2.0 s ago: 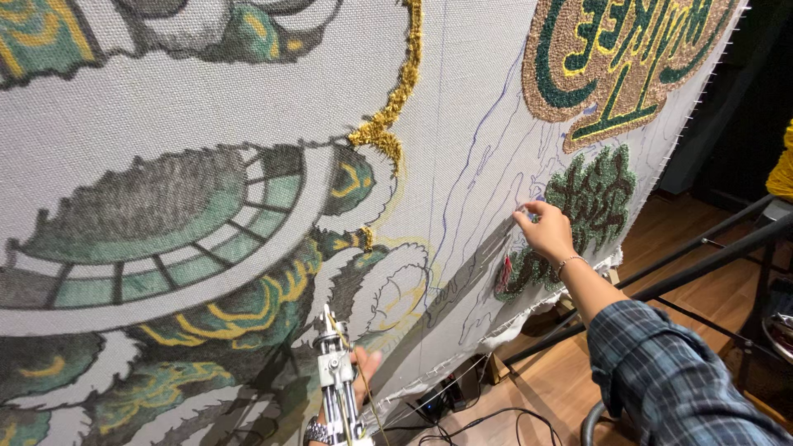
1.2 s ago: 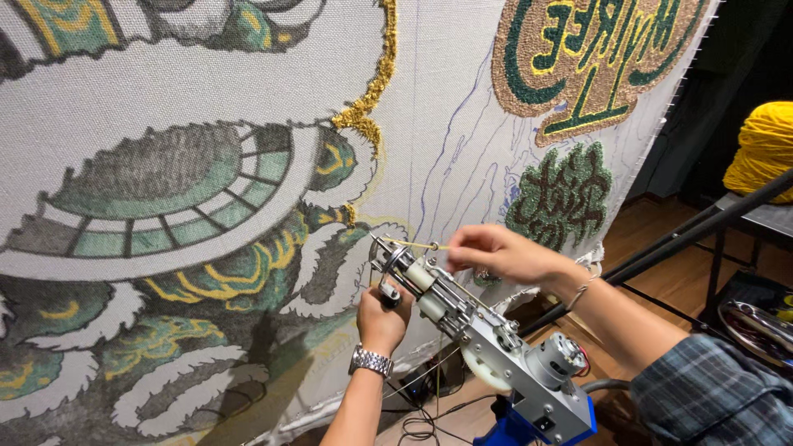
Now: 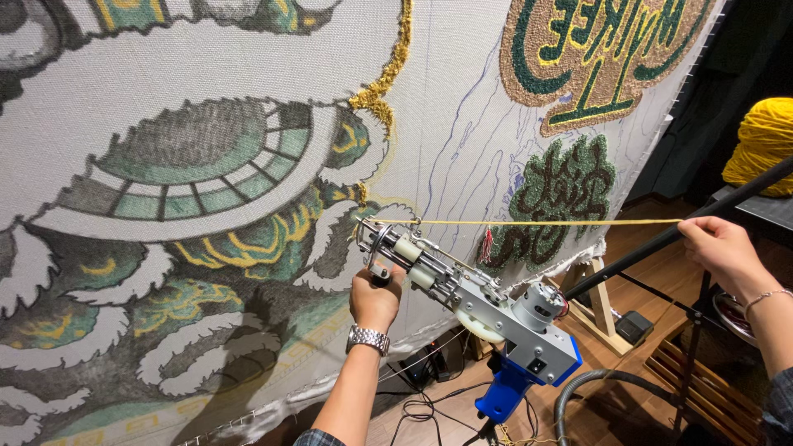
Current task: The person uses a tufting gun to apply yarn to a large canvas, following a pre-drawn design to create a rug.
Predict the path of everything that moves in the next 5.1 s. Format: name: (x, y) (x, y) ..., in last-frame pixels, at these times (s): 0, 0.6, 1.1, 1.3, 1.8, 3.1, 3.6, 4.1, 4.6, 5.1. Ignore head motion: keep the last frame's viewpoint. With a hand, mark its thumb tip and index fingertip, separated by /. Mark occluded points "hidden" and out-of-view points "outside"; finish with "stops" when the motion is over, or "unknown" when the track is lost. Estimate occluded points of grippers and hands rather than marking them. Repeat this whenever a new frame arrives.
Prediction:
silver and blue tufting gun: (493, 316) (491, 282) (506, 271) (513, 263) (490, 268) (447, 251) (448, 245) (438, 243) (436, 240) (427, 238)
yellow yarn strand: (533, 223) (437, 332) (398, 209) (403, 205) (414, 252) (390, 241) (391, 235) (389, 235) (388, 235) (391, 245)
left hand: (401, 268)/(386, 279) (402, 270)/(402, 279) (416, 258)/(415, 259) (424, 253)/(425, 254) (419, 256)/(417, 254) (390, 233)/(387, 234) (390, 227)/(388, 229) (391, 224)/(389, 228) (389, 222)/(385, 225) (376, 223)/(384, 223)
right hand: (682, 224)/(679, 229) (539, 315)/(536, 308) (580, 335)/(517, 314) (544, 308)/(539, 323) (510, 307)/(508, 320) (439, 278)/(441, 288) (437, 272)/(437, 283) (428, 272)/(433, 283) (428, 277)/(436, 275) (422, 276)/(430, 262)

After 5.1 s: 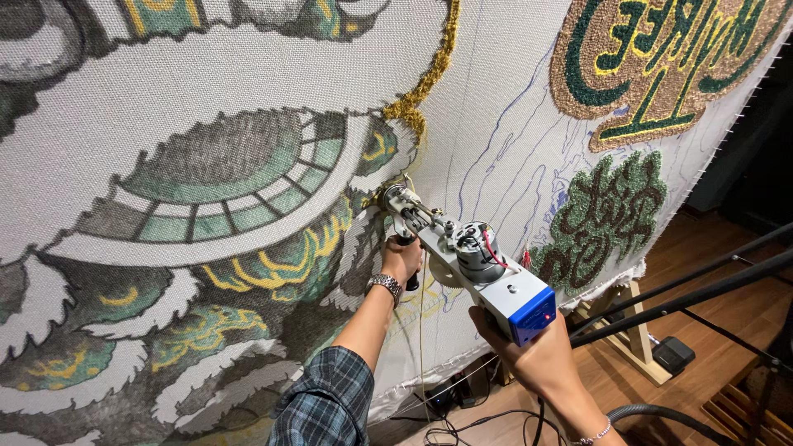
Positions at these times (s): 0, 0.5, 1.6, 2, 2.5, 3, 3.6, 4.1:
silver and blue tufting gun: (468, 263) (470, 262) (577, 288) (557, 302) (545, 299) (535, 293) (576, 299) (576, 298)
yellow yarn strand: (421, 263) (423, 262) (468, 281) (459, 290) (446, 290) (444, 287) (471, 282) (474, 282)
left hand: (406, 239)/(415, 239) (409, 236)/(418, 233) (481, 280)/(479, 287) (468, 284)/(473, 290) (458, 295)/(458, 301) (457, 283)/(452, 277) (393, 234)/(404, 237) (406, 235)/(409, 237)
right hand: (476, 318)/(485, 301) (479, 317)/(488, 300) (615, 346)/(596, 343) (586, 358)/(577, 354) (570, 353)/(567, 356) (558, 342)/(554, 350) (603, 352)/(574, 348) (603, 351)/(578, 348)

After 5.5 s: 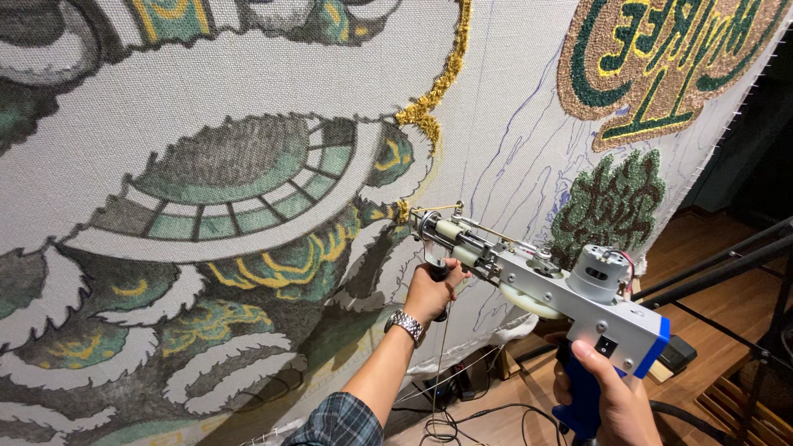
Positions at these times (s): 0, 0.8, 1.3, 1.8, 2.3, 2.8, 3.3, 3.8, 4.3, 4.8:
silver and blue tufting gun: (551, 289) (579, 292) (577, 294) (582, 293) (582, 293) (574, 293) (578, 291) (558, 285) (549, 286) (520, 270)
yellow yarn strand: (451, 280) (476, 277) (475, 278) (477, 280) (476, 280) (466, 280) (469, 279) (458, 279) (448, 279) (441, 263)
left hand: (463, 267)/(463, 268) (412, 214)/(400, 212) (413, 214)/(407, 216) (434, 232)/(422, 241) (435, 246)/(427, 253) (415, 218)/(420, 219) (423, 220)/(428, 224) (472, 271)/(471, 259) (460, 263)/(461, 269) (447, 255)/(447, 260)
right hand: (575, 341)/(569, 340) (608, 347)/(600, 331) (607, 351)/(602, 338) (611, 349)/(604, 335) (612, 351)/(600, 336) (603, 350)/(599, 338) (606, 345)/(599, 336) (583, 341)/(577, 338) (574, 339)/(560, 339) (542, 326)/(547, 320)

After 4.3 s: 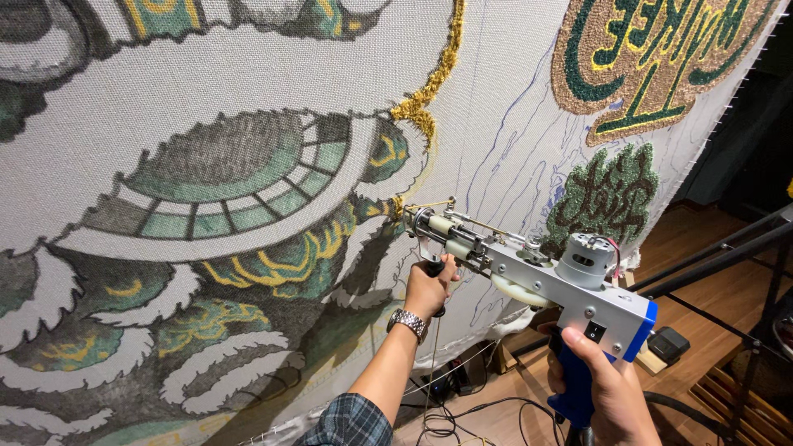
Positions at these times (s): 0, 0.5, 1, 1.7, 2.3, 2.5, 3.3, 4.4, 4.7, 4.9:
silver and blue tufting gun: (543, 280) (514, 264) (471, 261) (470, 258) (492, 262) (536, 265) (548, 275) (488, 251) (486, 252) (481, 247)
yellow yarn strand: (444, 275) (436, 259) (415, 252) (416, 249) (432, 254) (442, 260) (453, 273) (427, 254) stops
left hand: (455, 258)/(456, 265) (442, 251)/(442, 256) (419, 238)/(419, 244) (414, 231)/(414, 238) (432, 240)/(428, 243) (452, 254)/(450, 256) (455, 265)/(459, 273) (435, 237)/(433, 243) (432, 238)/(428, 244) (428, 235)/(425, 244)
right hand: (567, 331)/(554, 332) (536, 319)/(541, 314) (480, 317)/(486, 307) (476, 314)/(482, 303) (503, 319)/(506, 319) (560, 322)/(562, 317) (579, 329)/(575, 330) (498, 305)/(503, 297) (493, 303)/(499, 304) (490, 301)/(493, 302)

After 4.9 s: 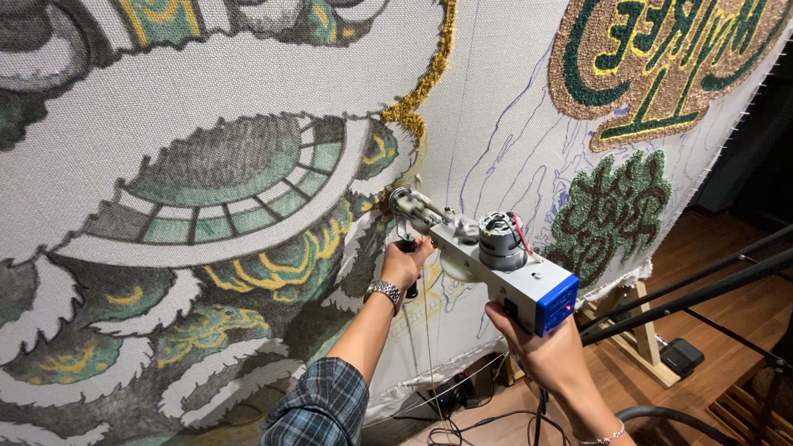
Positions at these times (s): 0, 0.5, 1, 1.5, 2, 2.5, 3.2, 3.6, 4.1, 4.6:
silver and blue tufting gun: (483, 258) (474, 254) (472, 254) (477, 255) (549, 273) (574, 289) (550, 289) (537, 278) (503, 261) (485, 262)
yellow yarn strand: (425, 260) (429, 257) (434, 258) (437, 258) (451, 274) (465, 276) (452, 284) (448, 281) (436, 264) (428, 256)
left hand: (431, 244)/(427, 254) (410, 231)/(413, 236) (421, 236)/(419, 251) (425, 235)/(422, 245) (455, 259)/(457, 268) (472, 266)/(471, 266) (457, 281)/(456, 287) (455, 271)/(452, 278) (439, 252)/(440, 256) (432, 242)/(429, 246)
right hand: (491, 314)/(495, 315) (486, 313)/(498, 296) (487, 311)/(495, 278) (493, 314)/(502, 275) (574, 329)/(571, 327) (605, 346)/(595, 327) (578, 351)/(575, 348) (565, 337)/(558, 339) (517, 312)/(522, 312) (494, 313)/(498, 323)

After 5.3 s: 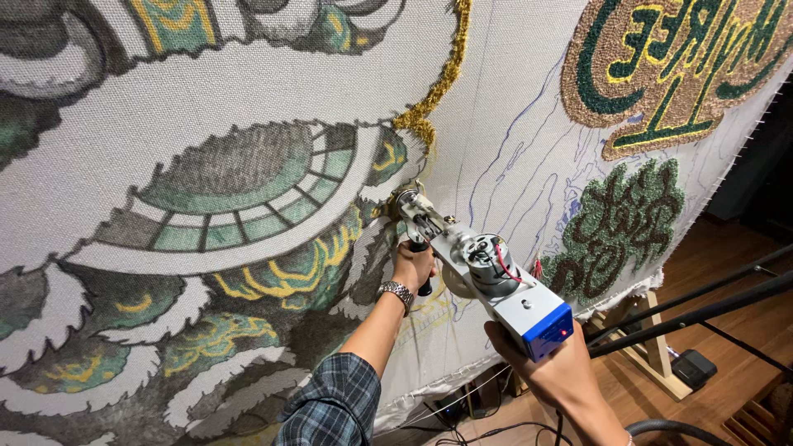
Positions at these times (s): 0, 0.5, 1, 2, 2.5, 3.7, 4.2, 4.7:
silver and blue tufting gun: (478, 270) (486, 273) (571, 295) (592, 299) (591, 299) (562, 298) (558, 294) (525, 276)
yellow yarn strand: (442, 266) (445, 270) (462, 286) (488, 290) (487, 291) (463, 293) (463, 292) (448, 276)
left hand: (420, 240)/(429, 246) (434, 246)/(431, 257) (471, 280)/(473, 282) (409, 220)/(422, 220) (428, 235)/(435, 236) (473, 284)/(464, 291) (471, 284)/(464, 291) (454, 265)/(446, 259)
right hand: (491, 333)/(500, 312) (501, 338)/(510, 320) (600, 356)/(594, 359) (622, 362)/(594, 365) (623, 362)/(599, 363) (594, 360)/(583, 364) (590, 355)/(580, 357) (544, 328)/(546, 334)

